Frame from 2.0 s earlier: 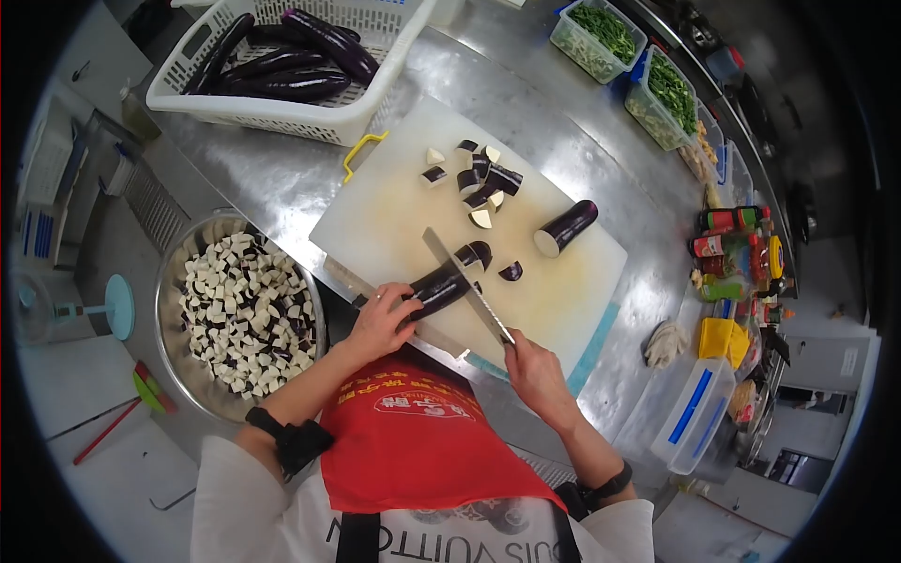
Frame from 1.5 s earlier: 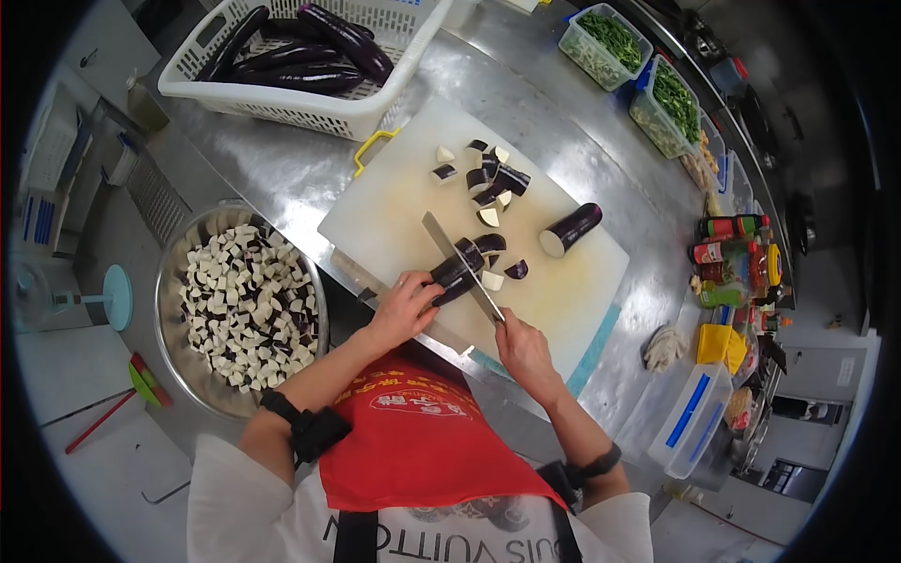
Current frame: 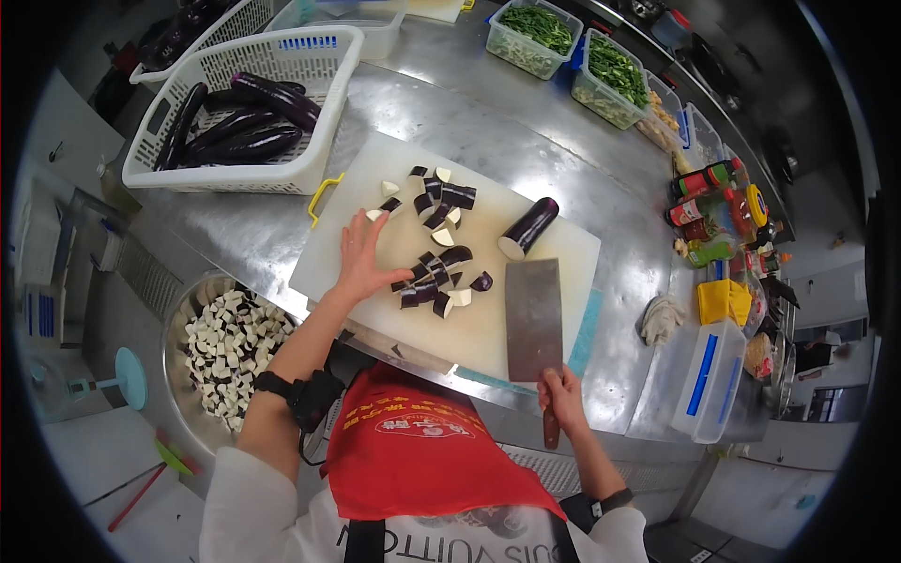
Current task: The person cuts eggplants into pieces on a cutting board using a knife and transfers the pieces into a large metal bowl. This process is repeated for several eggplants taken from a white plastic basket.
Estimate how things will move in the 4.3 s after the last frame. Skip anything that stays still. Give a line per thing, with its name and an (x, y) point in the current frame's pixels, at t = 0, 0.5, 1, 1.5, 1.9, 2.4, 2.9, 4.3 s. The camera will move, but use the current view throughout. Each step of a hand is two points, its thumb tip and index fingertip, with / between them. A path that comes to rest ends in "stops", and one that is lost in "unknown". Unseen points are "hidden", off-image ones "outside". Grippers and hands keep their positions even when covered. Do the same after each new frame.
cleaver with wooden handle: (535, 332) (463, 320) (335, 332) (400, 292) (525, 318) (474, 293) (426, 305) (282, 311)
bunch of cut eggplant strips: (436, 280) (438, 270) (291, 309) hidden hidden hidden hidden hidden
pile of eggplant chunks: (441, 200) (441, 200) (441, 200) (441, 200) (438, 204) (412, 255) (412, 255) hidden
left hand: (412, 277)/(386, 216) (455, 314)/(452, 267) (312, 323)/(272, 302) (292, 287)/(277, 270) (473, 215)/(474, 183) (415, 266)/(411, 206) (436, 280)/(413, 231) (250, 371)/(244, 365)
right hand: (544, 371)/(541, 372) (468, 349)/(467, 351) (364, 353)/(362, 354) (438, 329)/(436, 332) (525, 358)/(523, 360) (483, 334)/(480, 333) (441, 331)/(436, 329) (323, 335)/(324, 338)

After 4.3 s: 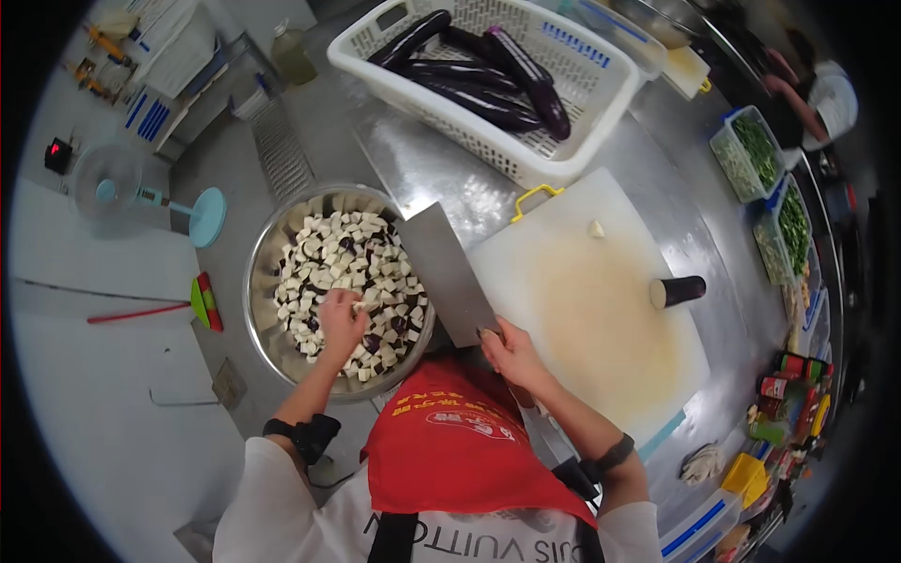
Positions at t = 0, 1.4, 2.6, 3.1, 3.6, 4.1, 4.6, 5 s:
cleaver with wooden handle: (452, 284) (657, 403) (634, 359) (619, 349) (632, 376) (629, 365) (630, 344) (648, 354)
purple eggplant section: (679, 291) (685, 290) (603, 343) (598, 344) (611, 343) (604, 342) (602, 343) (620, 351)
left hand: (368, 309)/(367, 301) (673, 307)/(676, 279) (588, 360)/(597, 341) (585, 360)/(595, 342) (606, 357)/(618, 339) (586, 357)/(599, 341) (586, 360)/(601, 344) (616, 324)/(635, 313)
right hand: (481, 331)/(477, 331) (635, 438)/(629, 438) (633, 429)/(639, 417) (618, 414)/(623, 410) (622, 432)/(629, 422) (627, 426)/(632, 416) (623, 405)/(628, 397) (634, 414)/(641, 401)

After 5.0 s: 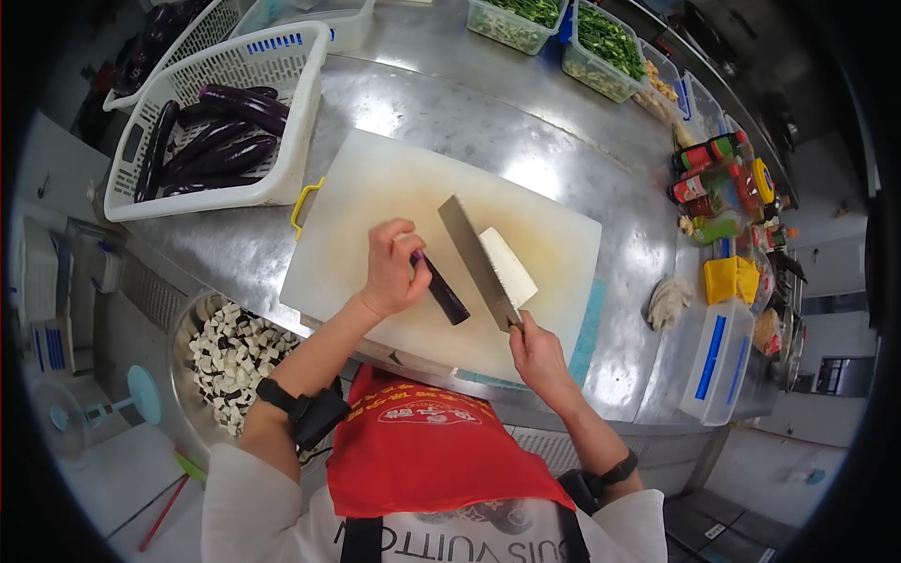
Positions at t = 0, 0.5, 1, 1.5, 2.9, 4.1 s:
cleaver with wooden handle: (484, 267) (465, 286) (490, 267) (460, 255) (402, 276) (551, 277)
purple eggplant section: (441, 289) (451, 294) (430, 276) (423, 280) (409, 287) (415, 206)
left hand: (421, 266)/(425, 245) (498, 243)/(492, 234) (426, 299)/(416, 268) (413, 307)/(407, 286) (397, 327)/(392, 310) (417, 229)/(415, 213)
right hand: (513, 331)/(513, 314) (494, 338)/(493, 320) (516, 323)/(516, 311) (500, 314)/(497, 296) (452, 325)/(447, 309) (565, 341)/(565, 336)

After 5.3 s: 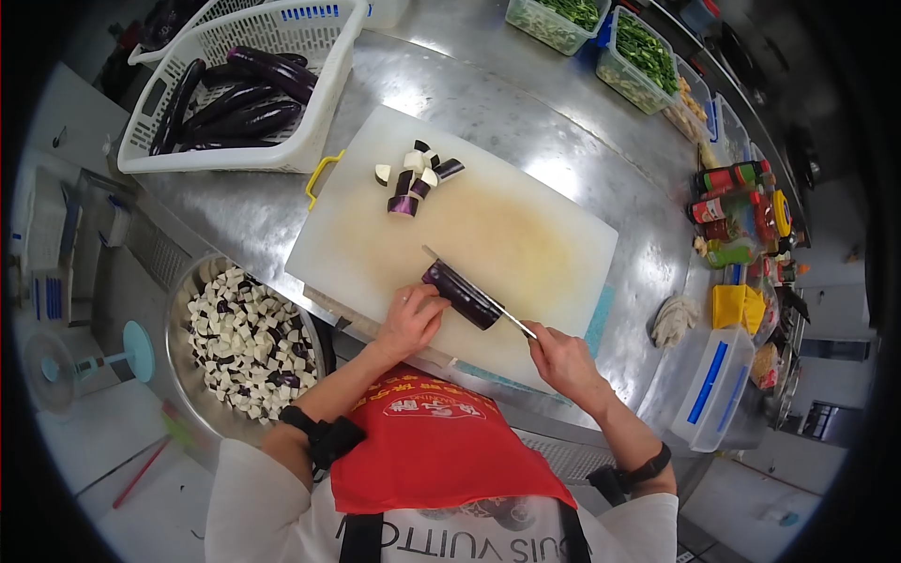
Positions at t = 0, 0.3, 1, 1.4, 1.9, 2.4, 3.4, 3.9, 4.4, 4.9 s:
cleaver with wooden handle: (484, 296) (476, 288) (522, 262) (493, 277) (465, 273) (449, 277) (521, 293) (437, 303) (304, 328) (494, 220)
lengthwise eggplant slab: (462, 294) (460, 294) (466, 300) (456, 282) (450, 278) (446, 280) (449, 267) (408, 258) hidden hidden
left hand: (436, 315)/(447, 301) (439, 312)/(449, 297) (450, 305)/(456, 275) (445, 311)/(442, 288) (441, 309)/(442, 289) (420, 321)/(418, 303) (454, 300)/(437, 250) (433, 279)/(413, 245) (204, 352)/(198, 348) (388, 208)/(368, 165)
right hand: (532, 343)/(527, 326) (524, 336)/(523, 326) (548, 327)/(550, 316) (531, 331)/(532, 320) (506, 324)/(506, 314) (491, 328)/(491, 316) (531, 333)/(530, 335) (455, 339)/(453, 338) (356, 346)/(356, 338) (507, 262)/(508, 267)

